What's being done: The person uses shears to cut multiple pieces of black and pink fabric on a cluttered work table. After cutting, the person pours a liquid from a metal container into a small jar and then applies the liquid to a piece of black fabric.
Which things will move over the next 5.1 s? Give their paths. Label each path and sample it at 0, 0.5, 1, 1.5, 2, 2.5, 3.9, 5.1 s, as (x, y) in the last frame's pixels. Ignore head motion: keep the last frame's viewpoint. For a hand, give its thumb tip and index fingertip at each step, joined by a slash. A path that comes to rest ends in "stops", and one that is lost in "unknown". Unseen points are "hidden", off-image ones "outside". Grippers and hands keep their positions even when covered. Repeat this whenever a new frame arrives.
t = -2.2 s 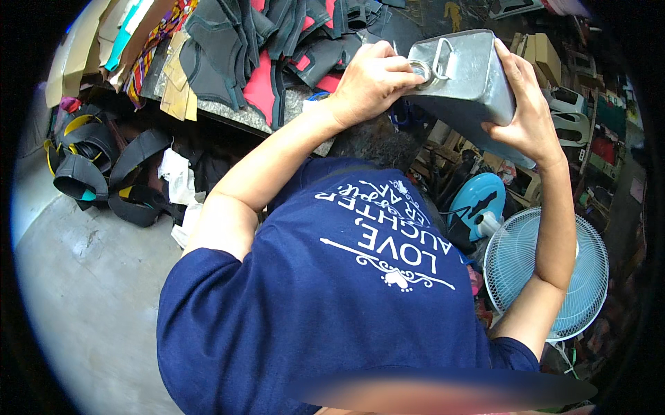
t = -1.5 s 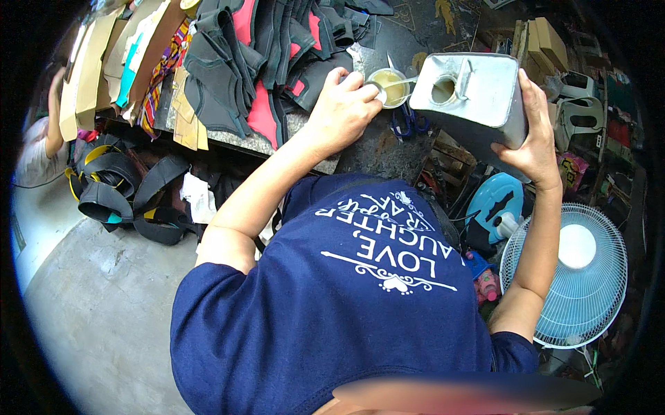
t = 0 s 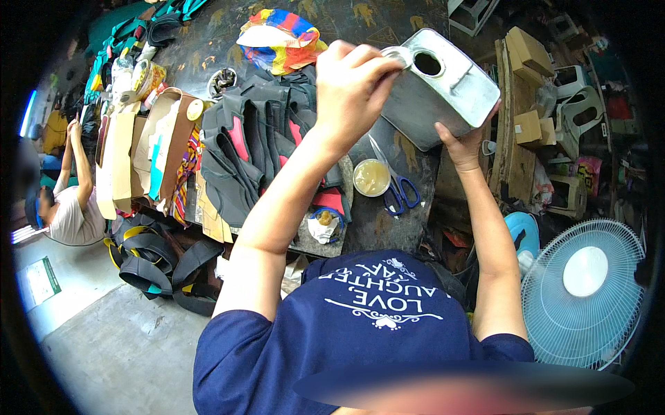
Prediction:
rectangular metal can: (439, 88) (442, 93) (445, 91) (430, 83) (395, 43) stops
small round metal cap: (396, 57) (433, 67) (435, 66) hidden hidden hidden hidden hidden
small clear jar of yellow glue: (371, 177) (371, 177) (371, 177) (371, 177) (371, 177) (371, 177) (371, 177) (369, 220)
blue-handled shears: (393, 182) (393, 182) (393, 182) (393, 182) (393, 182) (393, 182) (394, 147) (391, 155)
left hand: (394, 77)/(400, 69) (424, 72)/(425, 69) (448, 93)/(425, 77) (376, 112)/(351, 69) (327, 231)/(318, 210) (338, 227)/(316, 203) (319, 224)/(315, 202) (325, 218)/(315, 200)
right hand: (434, 123)/(499, 97) (428, 129)/(496, 102) (427, 125)/(496, 97) (433, 93)/(495, 71) (431, 92)/(440, 77) (389, 206)/(388, 160) (406, 143)/(404, 116) (378, 223)/(378, 176)

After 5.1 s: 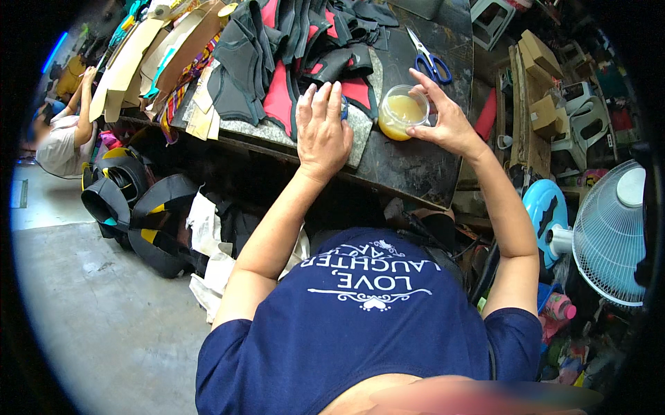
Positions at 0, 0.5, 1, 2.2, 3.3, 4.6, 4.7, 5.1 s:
black fabric shoe upper: hidden hidden hidden (373, 137) (371, 128) (375, 136) (369, 127) (303, 122)
left hand: (342, 121)/(337, 84) (344, 121)/(338, 83) (251, 47)/(208, 54) (366, 113)/(359, 107) (362, 133)/(354, 114) (292, 136)/(297, 138) (280, 161)/(335, 170) (309, 140)/(306, 110)
right hand: (410, 128)/(413, 69) (395, 125)/(411, 112) (480, 105)/(457, 86) (400, 117)/(410, 63) (499, 116)/(412, 100) (396, 114)/(393, 39) (402, 111)/(395, 38) (388, 104)/(356, 89)

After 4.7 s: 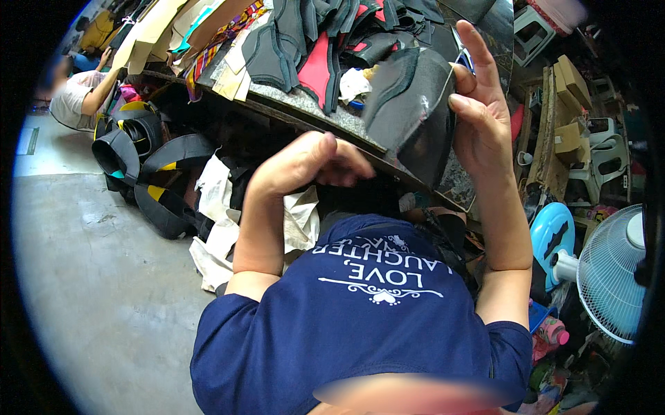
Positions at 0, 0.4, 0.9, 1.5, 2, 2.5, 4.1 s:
black fabric shoe upper: (412, 112) (344, 95) (343, 90) (347, 89) (332, 82) (352, 96) (351, 84)
left hand: (319, 127)/(367, 150) (347, 113)/(348, 83) (361, 107)/(358, 83) (362, 103)/(360, 83) (345, 95)/(349, 77) (307, 81)/(325, 66) (312, 76)/(333, 65)
right hand: (449, 102)/(450, 32) (434, 93)/(402, 73) (433, 109)/(401, 65) (408, 141)/(405, 91) (450, 125)/(406, 88) (461, 71)/(402, 95) (511, 98)/(410, 64)

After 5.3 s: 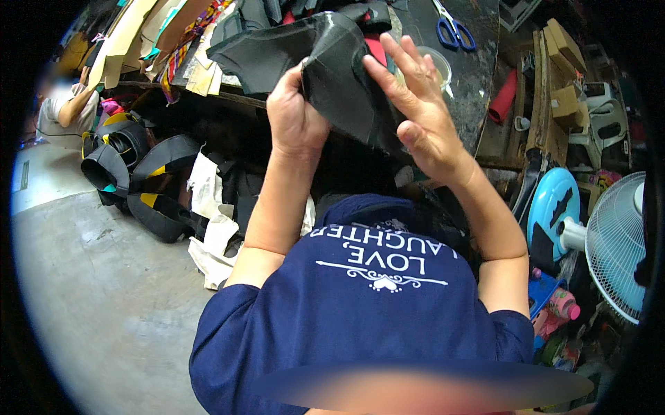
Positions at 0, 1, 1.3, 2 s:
black fabric shoe upper: (330, 73) (362, 47) (380, 56) (372, 67)
left hand: (296, 63)/(316, 53) (356, 21)/(357, 12) (377, 41)/(384, 18) (362, 46)/(383, 22)
right hand: (409, 137)/(368, 64) (458, 48)/(456, 48) (532, 47)/(449, 8) (462, 57)/(412, 2)

